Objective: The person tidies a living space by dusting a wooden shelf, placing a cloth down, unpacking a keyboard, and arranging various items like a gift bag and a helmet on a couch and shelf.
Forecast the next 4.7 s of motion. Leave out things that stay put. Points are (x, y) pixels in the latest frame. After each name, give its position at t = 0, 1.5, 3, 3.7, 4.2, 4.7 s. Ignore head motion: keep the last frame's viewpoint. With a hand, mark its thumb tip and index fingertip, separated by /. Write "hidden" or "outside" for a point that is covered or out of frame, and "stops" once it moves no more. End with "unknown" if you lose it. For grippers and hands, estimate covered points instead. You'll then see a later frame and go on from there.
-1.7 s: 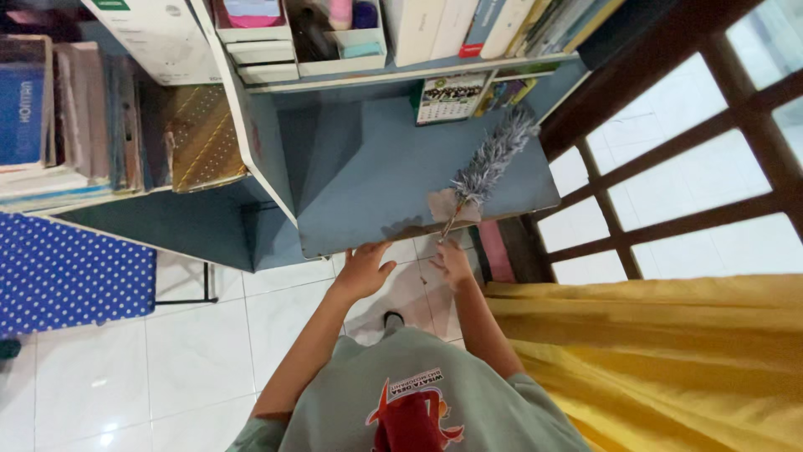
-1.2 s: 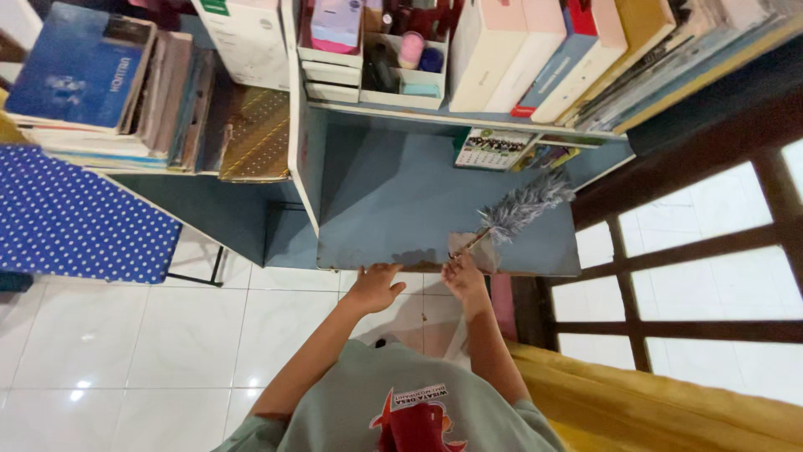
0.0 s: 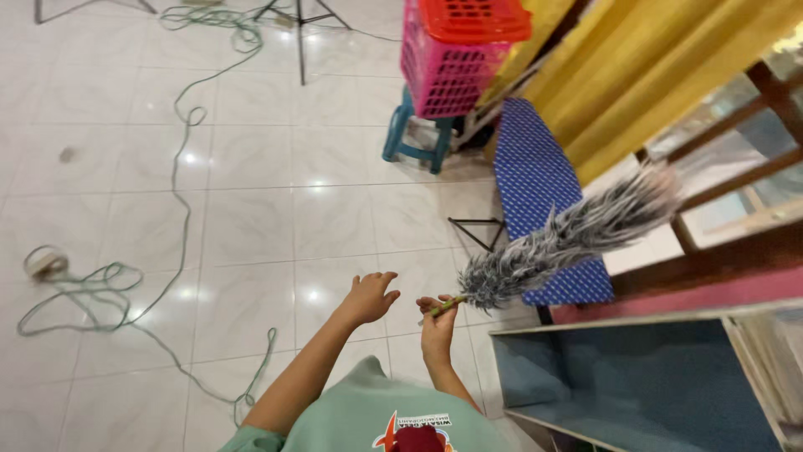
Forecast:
grey feather duster: (558, 244) outside outside outside outside outside
left hand: (397, 293)/(394, 275) outside outside outside outside outside
right hand: (426, 310)/(438, 294) (128, 20)/(115, 7) outside outside outside outside

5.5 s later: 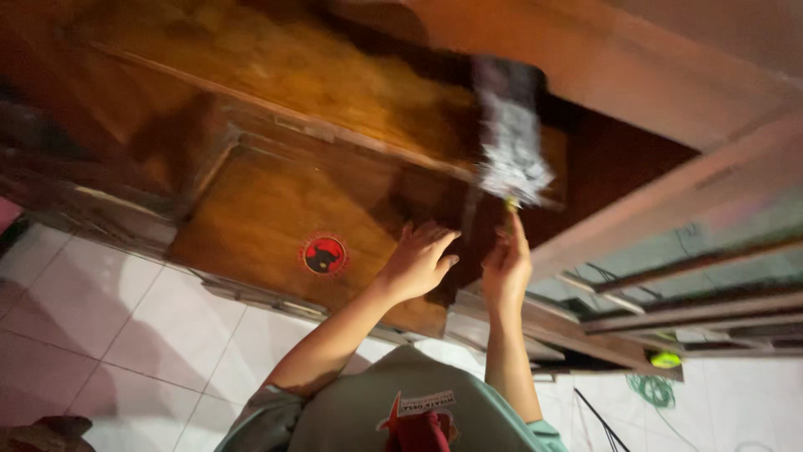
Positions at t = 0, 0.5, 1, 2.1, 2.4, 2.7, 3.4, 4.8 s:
grey feather duster: (511, 144) (360, 87) (206, 38) (364, 180) (415, 255) (466, 244) (368, 277) (278, 207)
left hand: (455, 259)/(456, 234) (328, 206)/(325, 186) (231, 204)/(227, 186) (396, 313)/(398, 293) (391, 354)/(393, 341) (398, 359)/(401, 348) (366, 353)/(368, 345) (279, 285)/(279, 276)
right hand: (504, 241)/(513, 213) (379, 192)/(382, 165) (264, 133)/(258, 110) (421, 304)/(422, 283) (432, 355)/(433, 340) (457, 313)/(458, 310) (361, 350)/(368, 341) (301, 273)/(303, 261)

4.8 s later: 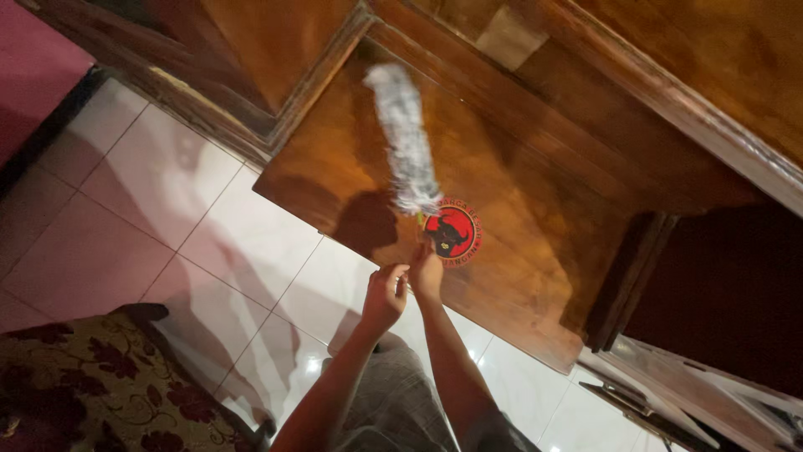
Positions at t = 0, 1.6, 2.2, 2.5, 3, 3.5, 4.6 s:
grey feather duster: (406, 148) (330, 206) (310, 249) (409, 218) (509, 364) (359, 299) outside
left hand: (404, 279)/(406, 267) (386, 291)/(388, 281) (403, 313)/(406, 304) (412, 327)/(416, 320) (441, 381)/(444, 370) outside/(352, 447) (20, 390)/outside
right hand: (419, 248)/(424, 231) (390, 269)/(395, 256) (398, 300)/(391, 287) (419, 307)/(418, 305) (417, 390)/(415, 387) (371, 422)/(369, 413) outside

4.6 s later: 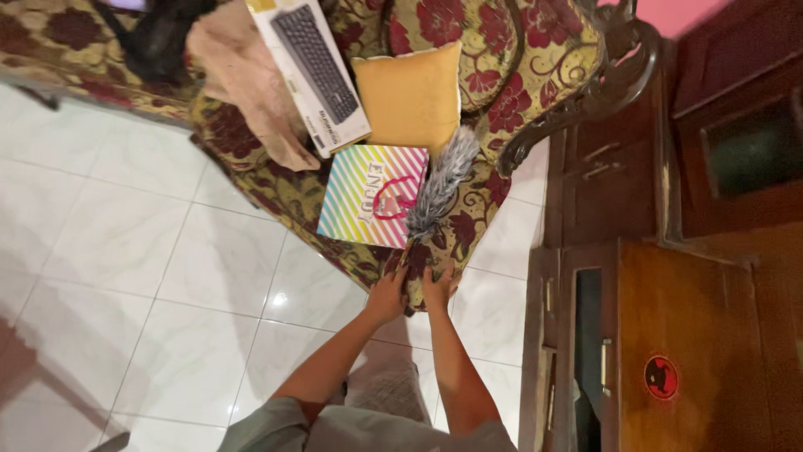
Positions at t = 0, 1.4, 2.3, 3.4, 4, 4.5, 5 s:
pink lace cloth: (248, 85) (248, 85) (248, 85) (248, 85) (248, 85) (262, 107) (301, 77)
white keyboard box: (309, 69) (309, 69) (307, 40) (302, 46) (302, 46) (327, 102) (385, 110)
left hand: (404, 300)/(403, 268) (416, 304)/(424, 246) (311, 101)/(311, 82) (349, 18)/outside (329, 34)/(326, 5) (253, 77)/(239, 64) (283, 33)/(291, 37)
right hand: (425, 262)/(456, 250) (444, 248)/(474, 243) (358, 113)/(384, 100) (374, 26)/(392, 36) (340, 59)/(352, 48) (287, 101)/(299, 92) (255, 95)/(298, 69)

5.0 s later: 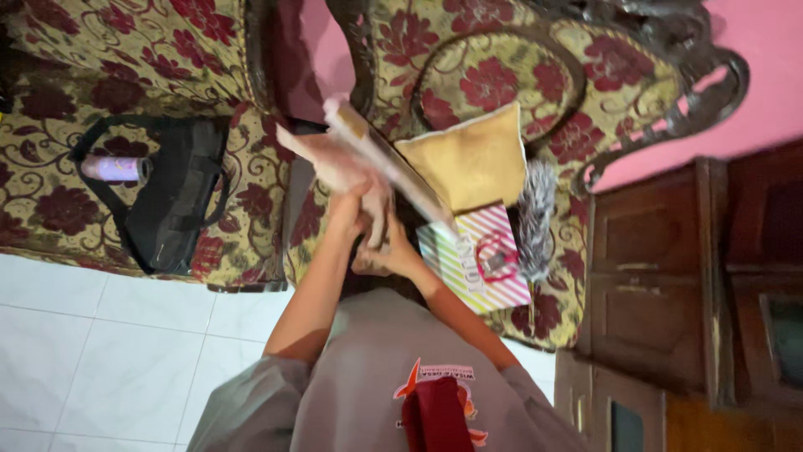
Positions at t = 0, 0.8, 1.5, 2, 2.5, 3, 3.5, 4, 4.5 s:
pink lace cloth: (351, 182) (515, 322) outside outside outside outside outside outside outside
left hand: (368, 184)/(367, 177) (468, 263)/(479, 255) outside outside outside outside outside outside outside
right hand: (367, 252)/(388, 205) (583, 373)/(583, 357) outside outside outside outside outside outside outside

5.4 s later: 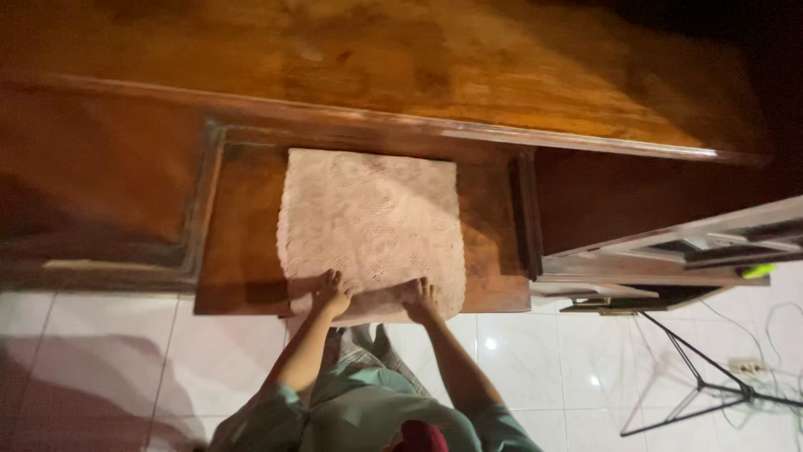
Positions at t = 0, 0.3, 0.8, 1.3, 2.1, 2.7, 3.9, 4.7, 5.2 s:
pink lace cloth: (371, 234) (357, 246) (357, 246) (357, 246) hidden hidden hidden hidden hidden
left hand: (356, 284)/(337, 263) (326, 275)/(302, 255) outside outside outside outside outside outside outside
right hand: (397, 299)/(412, 273) (376, 279)/(388, 257) (217, 412)/(212, 393) outside outside outside outside unknown

